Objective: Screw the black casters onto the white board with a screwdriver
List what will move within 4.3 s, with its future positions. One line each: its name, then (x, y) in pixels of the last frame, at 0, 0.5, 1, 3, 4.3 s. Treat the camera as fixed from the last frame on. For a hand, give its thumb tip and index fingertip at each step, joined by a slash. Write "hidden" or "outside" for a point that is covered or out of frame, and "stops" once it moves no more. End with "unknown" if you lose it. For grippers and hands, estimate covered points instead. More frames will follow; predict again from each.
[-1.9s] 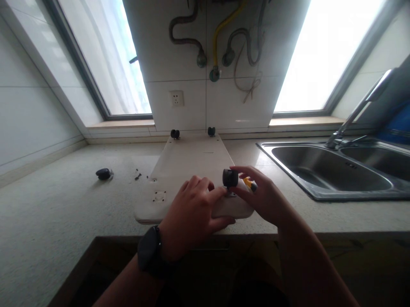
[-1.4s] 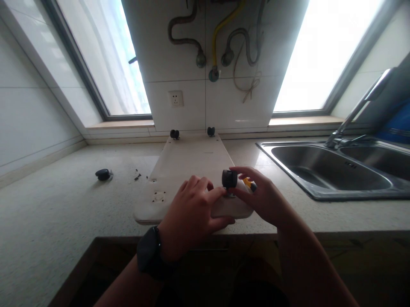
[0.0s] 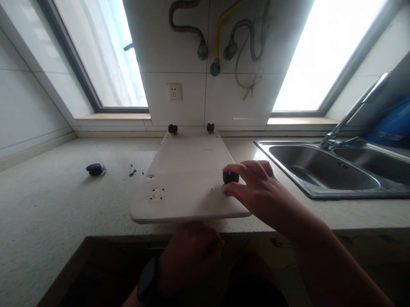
yellow and black screwdriver: (249, 181) (249, 181) (249, 181) (337, 165) (313, 172)
left hand: (216, 244)/(219, 251) (216, 243)/(218, 250) (214, 245)/(215, 253) (243, 184)/(233, 169) (238, 182)/(231, 171)
right hand: (233, 195)/(230, 193) (230, 191)/(230, 192) (230, 192)/(233, 190) (370, 147)/(381, 141) (326, 154)/(333, 151)

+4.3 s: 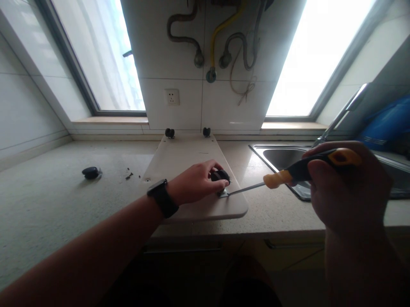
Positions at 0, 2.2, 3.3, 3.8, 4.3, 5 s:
yellow and black screwdriver: (291, 175) (294, 158) (259, 154) (257, 155) (264, 161) (240, 154)
left hand: (231, 184)/(225, 173) (235, 251)/(238, 263) (234, 232)/(240, 225) (229, 230)/(238, 226) (232, 229)/(238, 237) (224, 217)/(230, 227)
right hand: (305, 158)/(310, 156) (313, 143)/(317, 139) (269, 138)/(271, 135) (267, 139)/(268, 137) (274, 151)/(272, 140) (237, 141)/(246, 126)

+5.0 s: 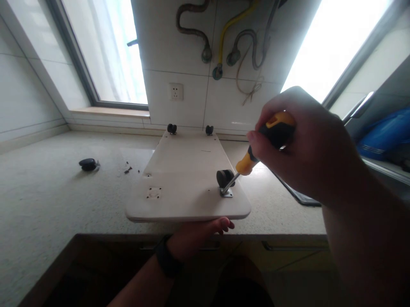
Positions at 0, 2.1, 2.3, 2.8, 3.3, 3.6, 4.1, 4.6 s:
yellow and black screwdriver: (253, 154) (246, 154) (254, 155) (242, 154) (239, 153) (243, 154) (247, 155) (241, 154)
left hand: (226, 217)/(231, 227) (220, 221)/(216, 228) (220, 221)/(217, 227) (219, 222)/(217, 227) stops
right hand: (250, 140)/(262, 125) (259, 142)/(255, 134) (241, 141)/(276, 138) (236, 133)/(253, 131) (241, 139)/(238, 127) (234, 138)/(244, 129) (237, 137)/(267, 136) (242, 140)/(245, 130)

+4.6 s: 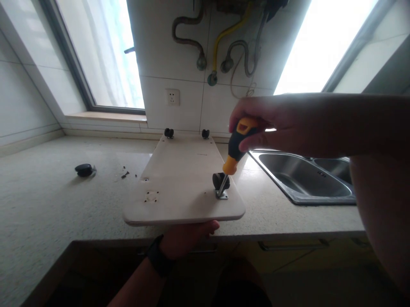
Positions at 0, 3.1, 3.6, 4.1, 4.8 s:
yellow and black screwdriver: (233, 158) hidden (231, 151) (302, 161) (236, 180)

